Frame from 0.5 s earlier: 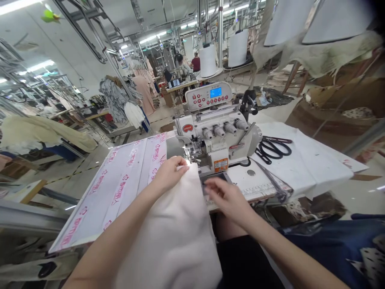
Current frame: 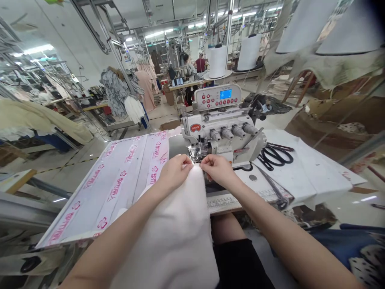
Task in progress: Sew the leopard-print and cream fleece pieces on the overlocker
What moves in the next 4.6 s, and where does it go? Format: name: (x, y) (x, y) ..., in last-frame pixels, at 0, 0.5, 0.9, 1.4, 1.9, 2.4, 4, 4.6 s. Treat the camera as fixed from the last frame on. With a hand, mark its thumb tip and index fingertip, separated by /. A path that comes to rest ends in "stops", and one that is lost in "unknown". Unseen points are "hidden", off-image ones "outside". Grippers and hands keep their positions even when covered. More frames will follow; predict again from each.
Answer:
cream fleece and leopard-print fabric piece: (174, 233) (177, 229) (176, 228) (179, 226) (178, 221) (177, 214) (175, 210) (171, 215)
left hand: (190, 166)/(190, 167) (188, 161)/(188, 161) (187, 159)/(188, 158) (185, 163)/(181, 166) (185, 157)/(181, 160) (183, 148)/(181, 147) (156, 281)/(165, 225) (138, 198)/(128, 182)
right hand: (201, 166)/(202, 168) (203, 162)/(202, 165) (206, 164)/(203, 164) (205, 225)/(215, 232) (207, 223)/(213, 231) (207, 219)/(213, 223) (206, 258)/(203, 264) (206, 258)/(209, 220)

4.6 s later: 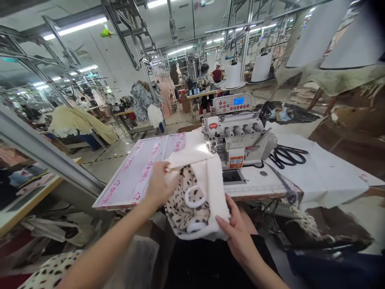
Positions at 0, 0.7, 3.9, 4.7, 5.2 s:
cream fleece and leopard-print fabric piece: (194, 185) (186, 179) (186, 176) (186, 160) (189, 157)
left hand: (170, 170)/(165, 159) (190, 205)/(187, 206) unknown

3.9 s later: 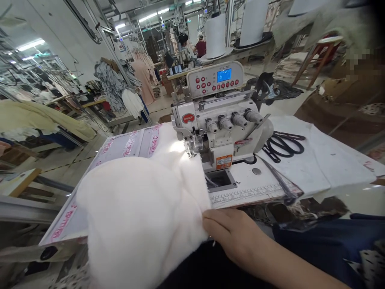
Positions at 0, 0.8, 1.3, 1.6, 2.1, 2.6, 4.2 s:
cream fleece and leopard-print fabric piece: (150, 205) (151, 177) (153, 173) (156, 180) (159, 174) (156, 174) (161, 180)
right hand: (215, 224)/(211, 235) (205, 179)/(193, 183) (197, 190)/(191, 183) (193, 203)/(188, 199) (191, 216)/(190, 208) (195, 198)/(197, 201) (172, 231)/(167, 223)

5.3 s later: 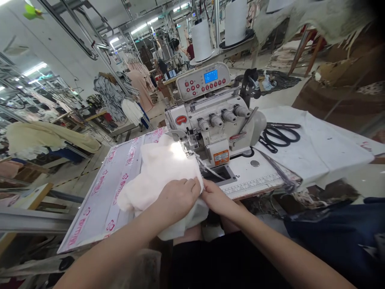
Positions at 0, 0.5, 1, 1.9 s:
cream fleece and leopard-print fabric piece: (161, 177) (167, 182) (161, 201) outside
left hand: (191, 189)/(198, 183) (113, 210)/(123, 198) (151, 287)/outside outside
right hand: (195, 189)/(185, 183) (191, 228)/(185, 219) unknown

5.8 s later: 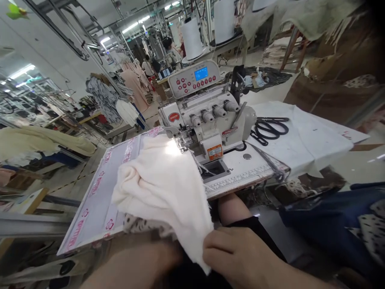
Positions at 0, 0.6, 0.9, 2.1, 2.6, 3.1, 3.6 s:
cream fleece and leopard-print fabric piece: (164, 189) (173, 187) (168, 186) (167, 194) (165, 175) (161, 165) (154, 154)
left hand: (163, 281)/(169, 257) (158, 167)/(157, 167) (164, 187)/(153, 176) (127, 214)/(134, 200) (136, 190)/(141, 183) (131, 174)/(136, 168) (131, 160)/(136, 155)
right hand: (213, 254)/(216, 274) (212, 266)/(206, 277) (214, 249)/(213, 263) unknown

